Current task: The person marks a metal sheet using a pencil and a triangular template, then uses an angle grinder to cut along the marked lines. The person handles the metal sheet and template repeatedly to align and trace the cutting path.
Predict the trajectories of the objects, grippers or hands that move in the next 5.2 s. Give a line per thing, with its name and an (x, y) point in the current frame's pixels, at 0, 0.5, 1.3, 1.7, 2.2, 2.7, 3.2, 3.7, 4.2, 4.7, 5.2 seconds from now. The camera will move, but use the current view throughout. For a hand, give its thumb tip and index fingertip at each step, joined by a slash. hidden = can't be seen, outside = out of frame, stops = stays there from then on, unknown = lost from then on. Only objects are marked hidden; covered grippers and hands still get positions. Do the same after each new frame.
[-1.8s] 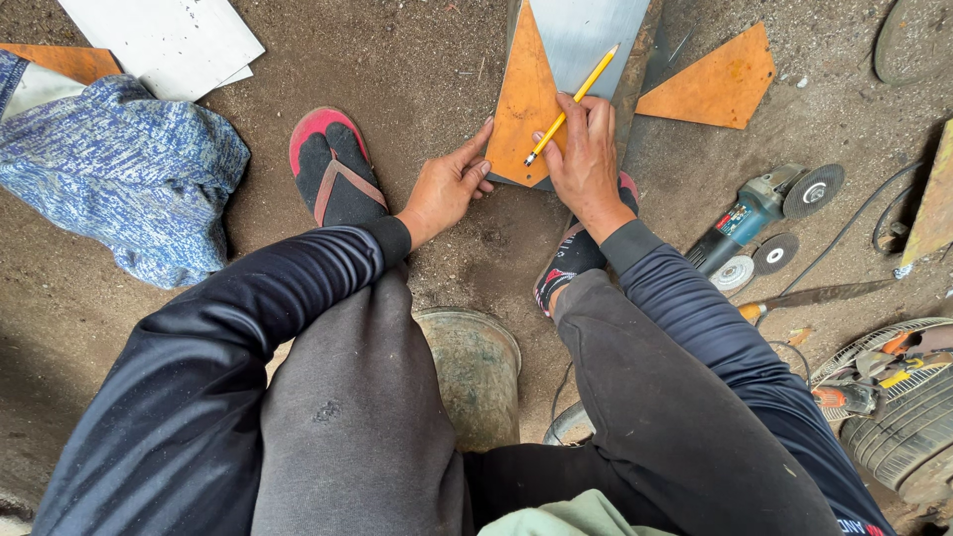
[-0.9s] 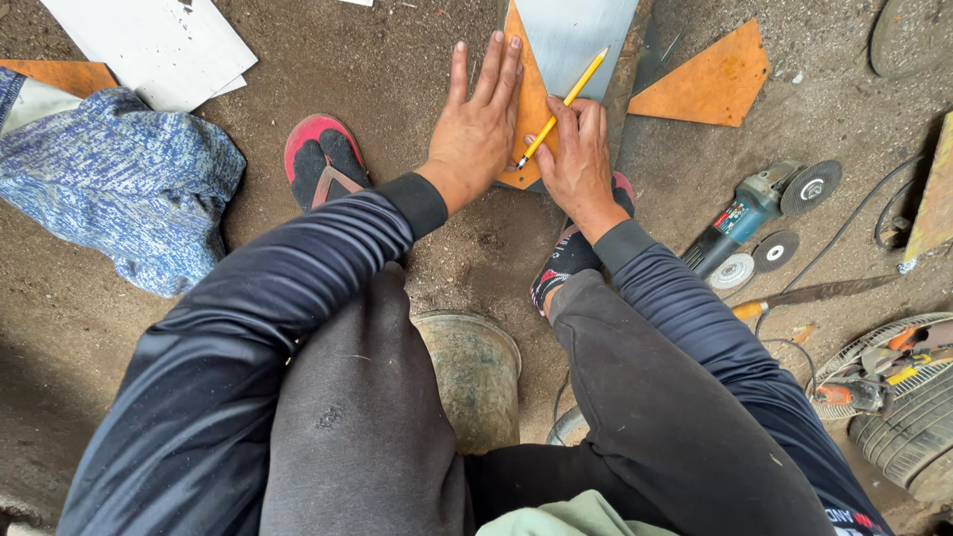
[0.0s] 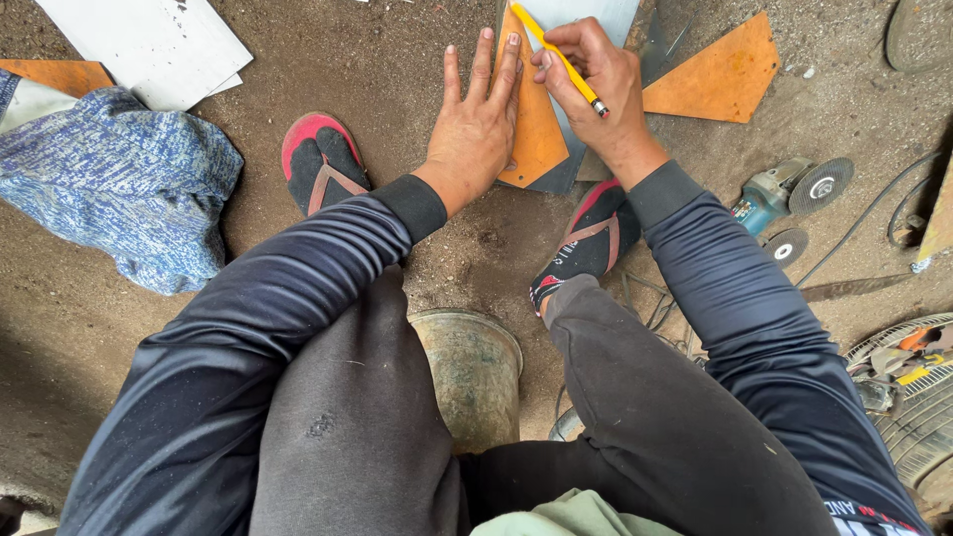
yellow pencil: (558, 60) (572, 85) (593, 215) (583, 218) (551, 242) (548, 240) (507, 257) (630, 239) (631, 163) (655, 132) (591, 142)
orange kite-shaped template: (529, 116) (529, 116) (529, 116) (529, 116) (529, 116) (529, 116) (526, 119) (485, 77) (575, 84) (612, 67) (559, 72)
long shiny metal sheet: (578, 15) (578, 15) (578, 15) (578, 15) (578, 15) (578, 15) (578, 15) (578, 15) (578, 15) (540, 65) (560, 44)
left hand: (504, 149)/(512, 68) (497, 148)/(508, 69) (500, 136)/(508, 66) (502, 143)/(506, 70) (499, 137)/(508, 71) (497, 134)/(506, 77) (508, 160)/(489, 66) (466, 113)/(469, 101) (535, 82)/(543, 27) (474, 112)/(462, 125) (539, 146)/(545, 58)
right hand: (548, 54)/(552, 42) (563, 86)/(567, 76) (582, 217)/(588, 208) (569, 219)/(577, 216) (543, 246)/(549, 238) (538, 248)/(544, 239) (494, 261)/(506, 256) (625, 193)/(605, 222) (607, 132)/(603, 133) (633, 114)/(635, 118) (566, 136)/(590, 123)

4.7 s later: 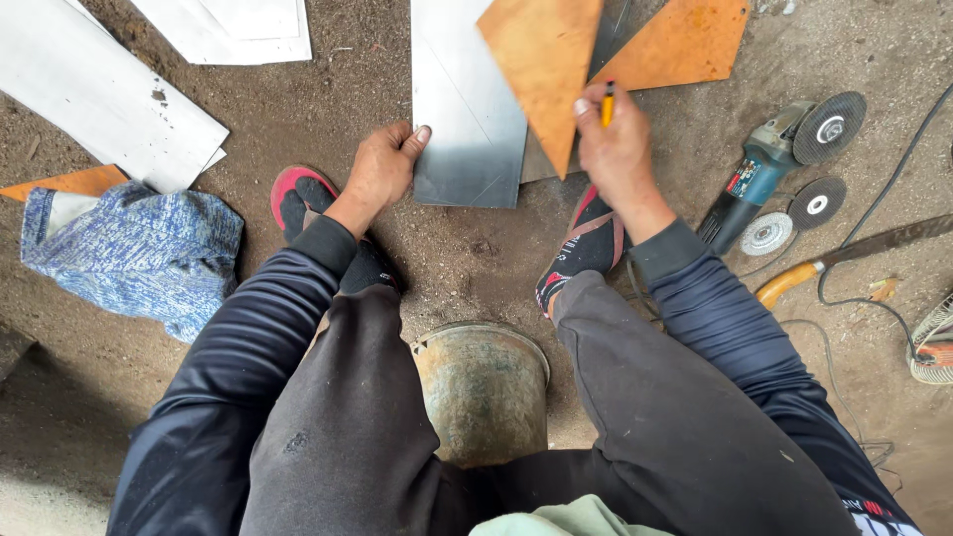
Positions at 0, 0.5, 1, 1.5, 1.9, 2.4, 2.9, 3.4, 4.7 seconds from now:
yellow pencil: (608, 110) (545, 135) (546, 138) (543, 138) (542, 141) stops
orange kite-shaped template: (546, 57) (494, 75) (499, 82) stops
long shiny metal sheet: (466, 74) (427, 62) stops
left hand: (427, 131)/(422, 145) (493, 150)/(474, 66) (495, 145)/(476, 62) (493, 145)/(473, 66) stops
right hand: (579, 98)/(585, 101) (518, 135)/(540, 116) (520, 137)/(538, 122) (517, 136)/(534, 124) (518, 138)/(535, 126) stops

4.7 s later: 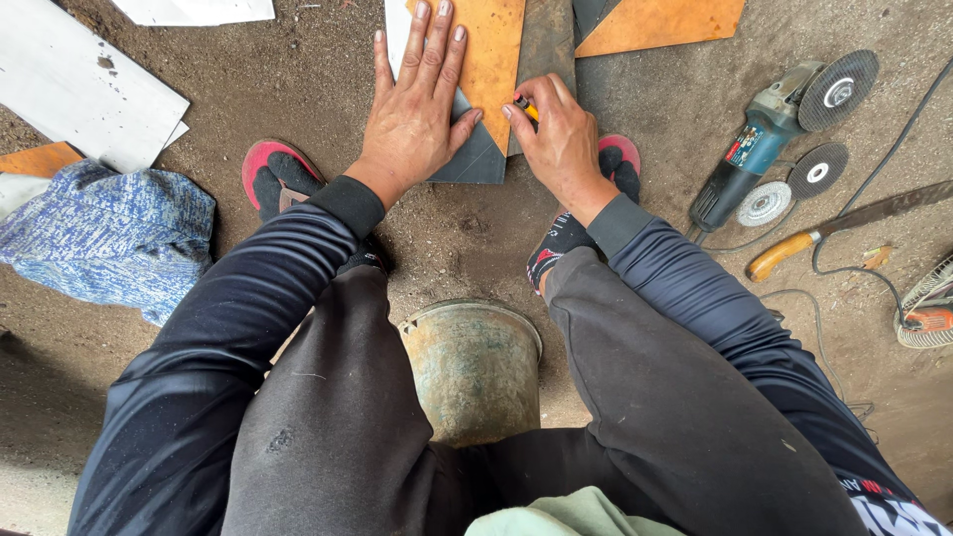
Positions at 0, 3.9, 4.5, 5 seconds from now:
yellow pencil: (532, 112) (596, 16) (506, 187) (574, 183)
right hand: (506, 107)/(523, 96) (588, 20)/(602, 19) (507, 220)/(518, 210) (542, 165)/(563, 181)

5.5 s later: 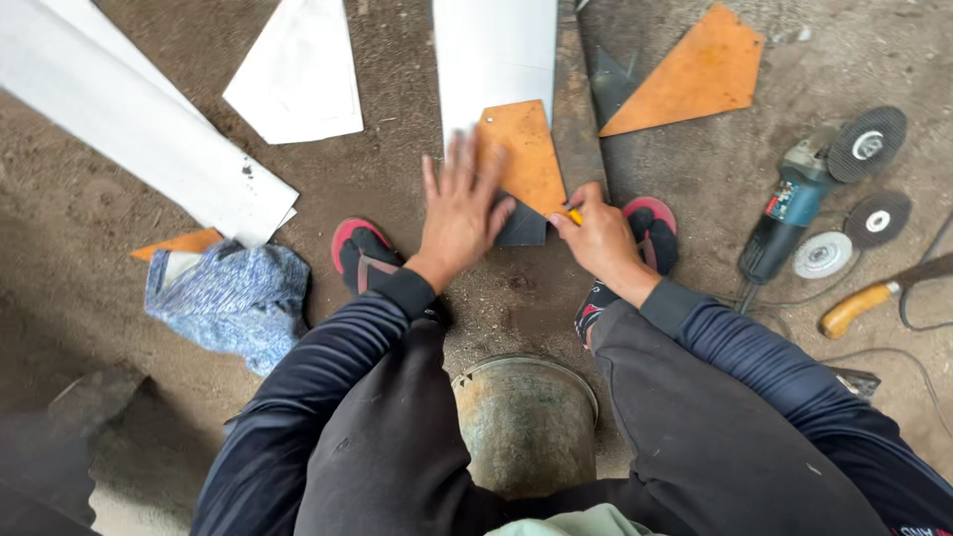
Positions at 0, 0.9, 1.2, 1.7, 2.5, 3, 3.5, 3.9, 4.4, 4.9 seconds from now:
yellow pencil: (576, 217) (722, 306) (725, 293) (734, 270) (699, 205) (603, 188) (588, 207) (586, 180) (637, 132) (595, 71)
orange kite-shaped template: (521, 153) (712, 201) (709, 186) (701, 162) (685, 130) stops
speckled orange template: (183, 243) (183, 243) hidden hidden (151, 252) (170, 242) (163, 218) (536, 157) (580, 76) (548, 61)
long shiny metal sheet: (494, 52) (502, 64) (504, 39) (498, 77) (484, 13) (484, 13) (484, 13) (484, 13) (493, 49) (491, 66)
left hand: (506, 200)/(488, 150) (484, 234)/(473, 250) (477, 240)/(474, 251) (467, 231)/(455, 247) (194, 214)/(139, 260) (202, 208)/(184, 241) (186, 193)/(131, 214) (538, 125)/(505, 106) (471, 169)/(475, 180) (483, 173)/(484, 183)
right hand: (550, 213)/(571, 199) (704, 260)/(703, 262) (709, 243)/(703, 245) (721, 223)/(721, 214) (675, 194)/(679, 184) (571, 178)/(569, 156) (556, 200)/(553, 180) (546, 180)/(563, 170) (600, 96)/(602, 92) (559, 81)/(594, 52)

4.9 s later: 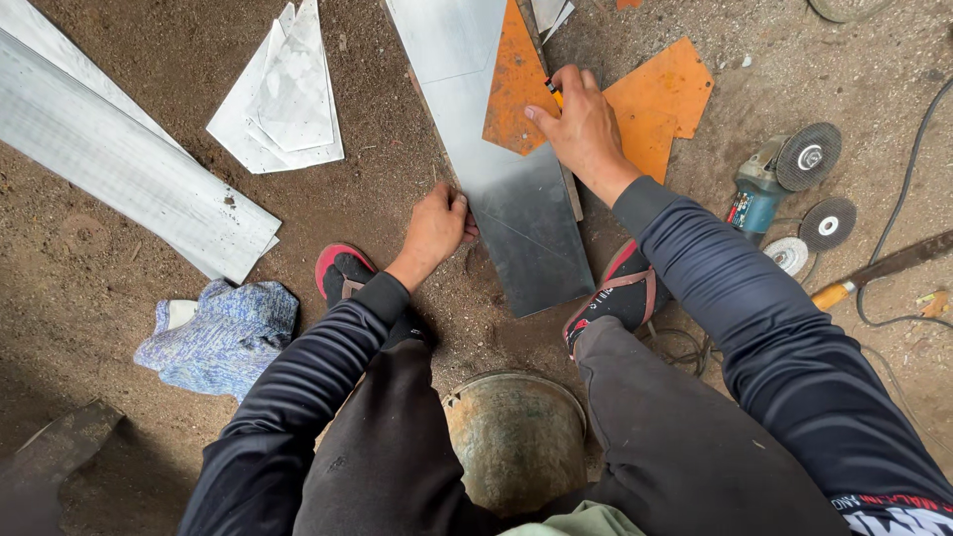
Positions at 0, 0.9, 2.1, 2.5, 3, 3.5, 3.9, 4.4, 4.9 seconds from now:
yellow pencil: (560, 100) (565, 117) (578, 114) (579, 115) (580, 125) stops
speckled orange template: (517, 92) (519, 107) (525, 104) (526, 107) (525, 112) (524, 107) (522, 105) (525, 105) (535, 94)
long shiny metal sheet: (465, 97) (466, 95) (472, 60) stops
left hand: (461, 195)/(462, 204) (487, 138)/(486, 90) (498, 150)/(489, 91) stops
right hand: (528, 110)/(558, 83) (538, 116)/(551, 88) (557, 107)/(566, 107) (558, 104)/(568, 107) (558, 116)/(566, 119) stops

